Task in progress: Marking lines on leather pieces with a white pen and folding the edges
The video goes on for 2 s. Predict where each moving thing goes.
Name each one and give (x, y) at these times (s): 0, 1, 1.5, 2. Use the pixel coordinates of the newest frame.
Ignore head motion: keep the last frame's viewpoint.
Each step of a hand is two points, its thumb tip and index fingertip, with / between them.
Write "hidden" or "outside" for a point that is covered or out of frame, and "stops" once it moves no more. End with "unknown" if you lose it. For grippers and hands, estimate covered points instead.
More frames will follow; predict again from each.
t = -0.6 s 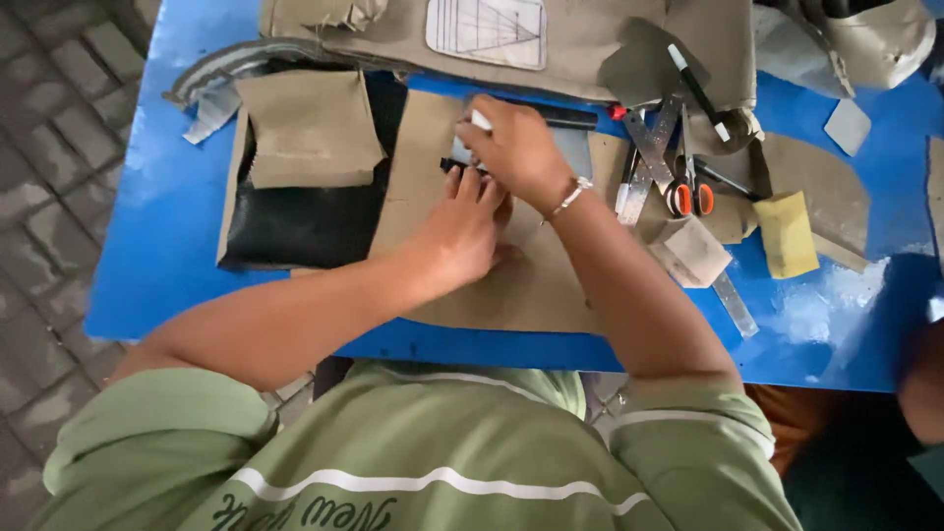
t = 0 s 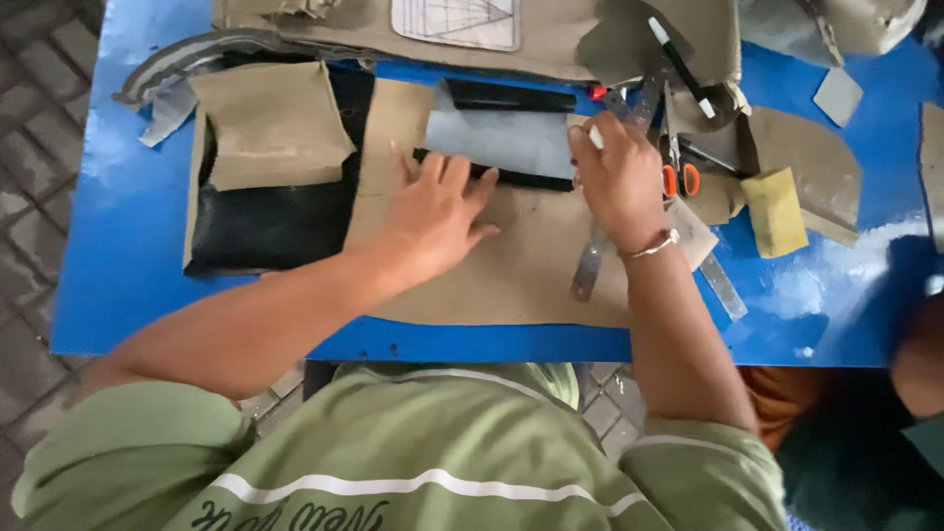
left hand: (496, 234)/(491, 177) (457, 162)/(466, 168) (446, 170)/(468, 170) (489, 210)/(486, 173)
right hand: (575, 138)/(584, 139) (556, 178)/(562, 164) (538, 195)/(539, 180) (541, 177)/(543, 169)

